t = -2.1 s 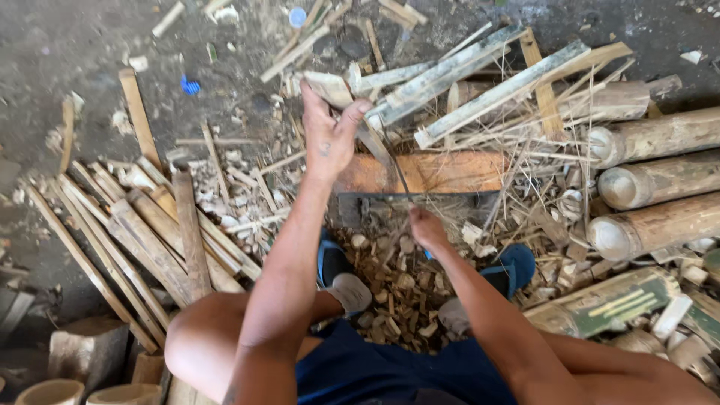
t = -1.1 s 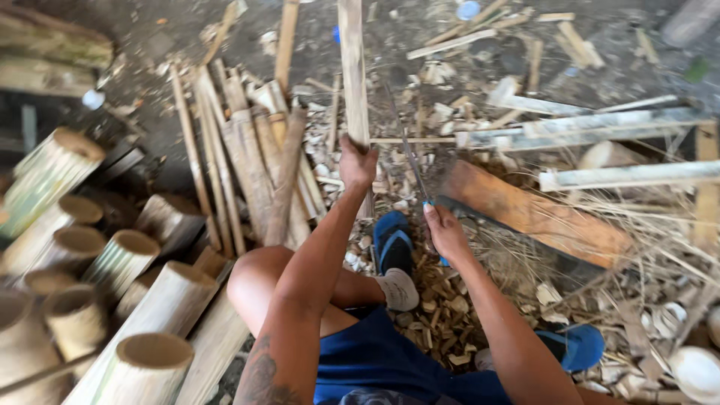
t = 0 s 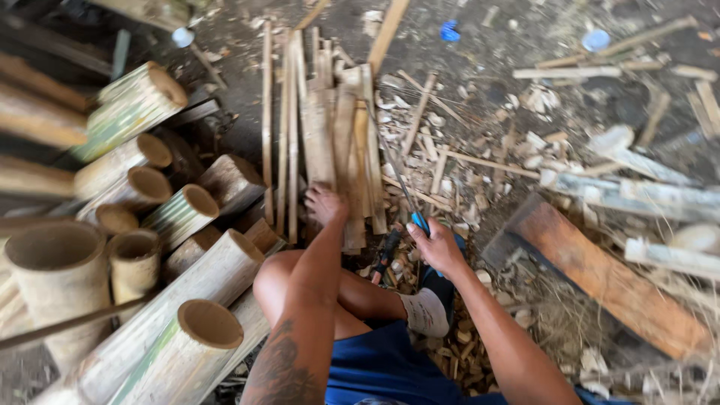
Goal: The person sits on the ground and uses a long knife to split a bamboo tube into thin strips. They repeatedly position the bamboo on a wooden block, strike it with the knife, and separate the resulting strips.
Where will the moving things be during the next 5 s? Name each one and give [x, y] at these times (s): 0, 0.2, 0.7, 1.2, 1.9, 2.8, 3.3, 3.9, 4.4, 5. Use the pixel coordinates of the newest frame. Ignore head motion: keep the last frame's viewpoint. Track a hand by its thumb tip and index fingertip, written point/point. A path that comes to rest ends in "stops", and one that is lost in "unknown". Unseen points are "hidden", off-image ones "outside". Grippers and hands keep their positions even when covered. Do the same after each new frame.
long knife with blue handle: [399, 180] [461, 185] outside outside outside outside outside [687, 343] outside outside
hollow bamboo tube: [698, 240] [698, 240] [698, 240] [698, 240] [698, 240] outside [700, 301] [579, 268] outside [669, 230]
wide beige bamboo strip: [319, 152] [378, 157] stops
grey-white bamboo strip: [675, 259] [675, 259] [675, 259] outside [678, 149] stops
left hand: [345, 194]/[315, 181] [399, 180]/[385, 154] [657, 297]/[685, 279] [702, 262]/[717, 257] outside outside outside/[717, 384] [691, 305]/[641, 247] outside outside
right hand: [409, 225]/[418, 236] [462, 234]/[463, 237] [651, 338]/[646, 344] [688, 363]/[682, 367] outside outside outside [673, 329]/[675, 336] outside outside

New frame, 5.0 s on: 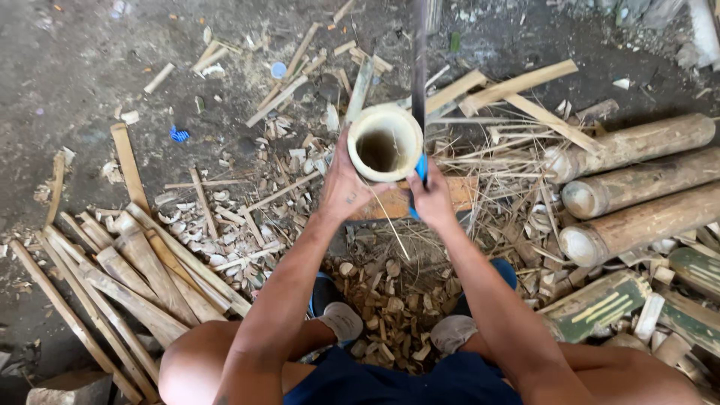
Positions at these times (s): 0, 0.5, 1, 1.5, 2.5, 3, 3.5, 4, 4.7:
long knife with blue handle: [419, 101] [418, 123] [415, 110] [397, 92] [436, 122] [398, 119] [392, 114] [387, 124] [387, 117]
hollow bamboo tube: [385, 152] [397, 141] [406, 145] [383, 113] [402, 130] [362, 130] [393, 142] [384, 139] [396, 143]
left hand: [398, 186]/[353, 119] [404, 179]/[359, 114] [405, 182]/[371, 114] [377, 171]/[348, 108] [377, 88]/[379, 53] [385, 162]/[332, 110] [401, 182]/[351, 115] [383, 179]/[348, 107] [400, 183]/[356, 108]
right hand: [412, 170]/[412, 158] [439, 215]/[446, 187] [423, 196]/[428, 189] [425, 153]/[431, 147] [462, 165]/[467, 168] [414, 200]/[419, 190] [423, 207]/[428, 195] [419, 212]/[423, 202] [410, 201]/[414, 209]

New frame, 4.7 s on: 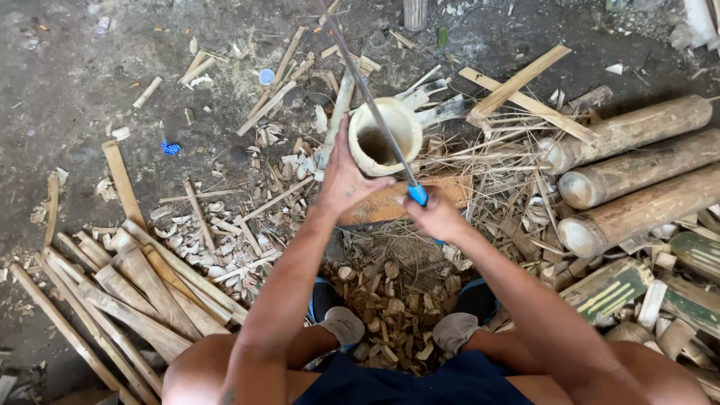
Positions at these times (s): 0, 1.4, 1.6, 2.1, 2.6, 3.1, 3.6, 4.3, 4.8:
long knife with blue handle: [377, 118] [378, 121] [363, 169] [424, 129] [390, 125] [357, 88] [379, 107] [369, 100] [411, 122]
hollow bamboo tube: [382, 144] [376, 146] [360, 160] [373, 146] [393, 152] [354, 115] [376, 126] [364, 117] [386, 139]
left hand: [393, 183]/[344, 112] [349, 160]/[307, 129] [394, 190]/[324, 158] [381, 186]/[339, 118] [403, 188]/[359, 117] [380, 146]/[319, 98] [331, 91]/[347, 57] [365, 151]/[313, 108] [389, 178]/[351, 110]
right hand: [405, 201]/[410, 208] [408, 191]/[421, 190] [387, 235]/[397, 218] [441, 225]/[451, 208] [421, 205]/[426, 204] [415, 159]/[422, 148] [416, 174]/[429, 184] [390, 177]/[397, 177] [442, 215]/[449, 202]

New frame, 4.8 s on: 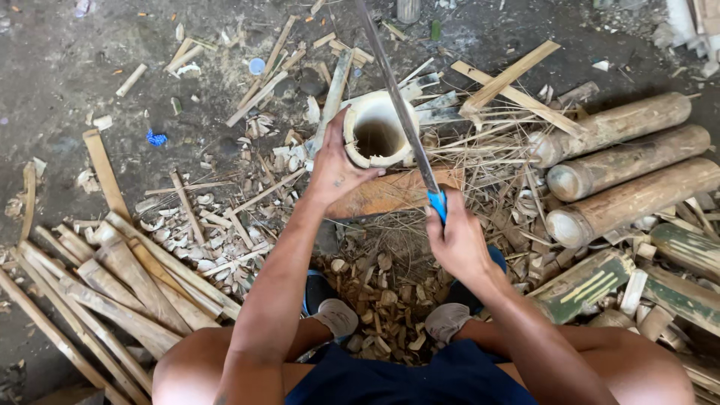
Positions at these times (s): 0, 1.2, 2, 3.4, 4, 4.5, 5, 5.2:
long knife with blue handle: [405, 118] [397, 99] [378, 129] [383, 106] [386, 101] [361, 115] [436, 89] [416, 94]
hollow bamboo tube: [379, 135] [396, 113] [370, 134] [374, 128] [377, 128] [363, 133] [416, 113] [419, 109]
left hand: [383, 174]/[345, 105] [414, 150]/[352, 112] [377, 178]/[332, 112] [390, 167]/[336, 105] [393, 166]/[337, 100] [383, 167]/[320, 106] [431, 144]/[380, 96] [429, 142]/[375, 103]
right hand: [435, 211]/[442, 199] [430, 167]/[441, 147] [416, 193]/[423, 185] [417, 182]/[419, 147] [412, 179]/[411, 146] [396, 179]/[400, 169] [446, 160]/[449, 172] [457, 150]/[460, 146]

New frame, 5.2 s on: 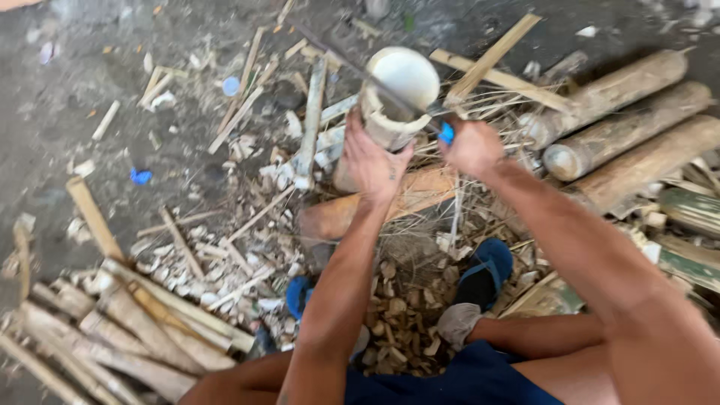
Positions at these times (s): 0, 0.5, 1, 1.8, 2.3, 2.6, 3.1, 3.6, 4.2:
long knife with blue handle: [388, 92] [365, 143] [352, 146] [372, 108] [405, 86] [418, 84] [380, 147] [347, 143] [351, 140]
hollow bamboo tube: [391, 110] [350, 153] [354, 149] [365, 128] [392, 111] [406, 114] [346, 157] [349, 152] [355, 151]
left hand: [406, 142]/[344, 109] [361, 190]/[311, 129] [355, 195]/[312, 132] [369, 167]/[325, 102] [407, 156]/[349, 96] [426, 151]/[363, 102] [352, 194]/[303, 129] [351, 193]/[306, 128] [356, 193]/[313, 128]
right hand: [437, 147]/[440, 141] [409, 223]/[411, 202] [407, 207]/[408, 196] [411, 180]/[422, 189] [429, 164]/[429, 170] [451, 158]/[450, 159] [421, 224]/[426, 196] [399, 209]/[406, 198] [391, 214]/[398, 210]

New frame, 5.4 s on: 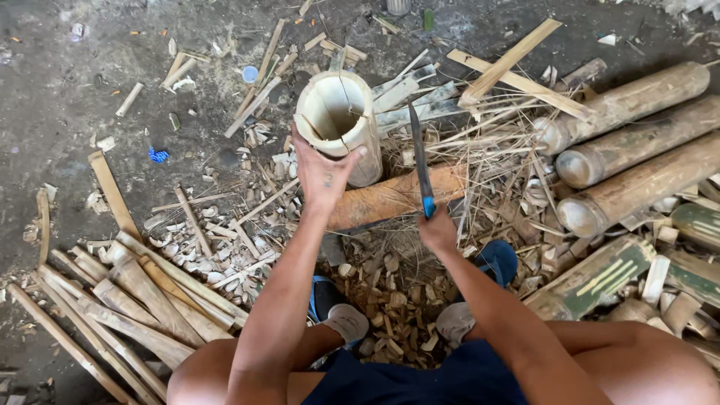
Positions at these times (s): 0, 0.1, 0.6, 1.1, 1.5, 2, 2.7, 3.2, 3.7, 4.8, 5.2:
long knife with blue handle: [423, 174] [421, 181] [406, 207] stops
hollow bamboo tube: [341, 128] [334, 128] [334, 130] [340, 109] [344, 94] [290, 116] [331, 129] [365, 135] [323, 128] [345, 158] [310, 133]
freshly split bamboo strips: hidden hidden hidden [361, 118] [358, 124] [380, 208] [400, 159] [386, 172] [469, 212] [382, 175] [418, 223]
left hand: [365, 150]/[290, 117] [363, 154]/[288, 119] [352, 123]/[338, 82] [364, 100]/[364, 76] [378, 92]/[361, 68] [297, 60]/[274, 55] [369, 30]/[343, 16] [392, 73]/[380, 77] [288, 37]/[290, 63] [397, 109]/[375, 104] [289, 30]/[295, 40]
right hand: [421, 217]/[435, 210] [418, 222]/[437, 207] [348, 148]/[343, 107] [348, 126]/[364, 108] [347, 121]/[367, 110] [394, 187]/[413, 179] [383, 140]/[415, 112] [370, 130]/[397, 105] [552, 179]/[561, 174] [378, 142]/[397, 119] [441, 205]/[467, 185]

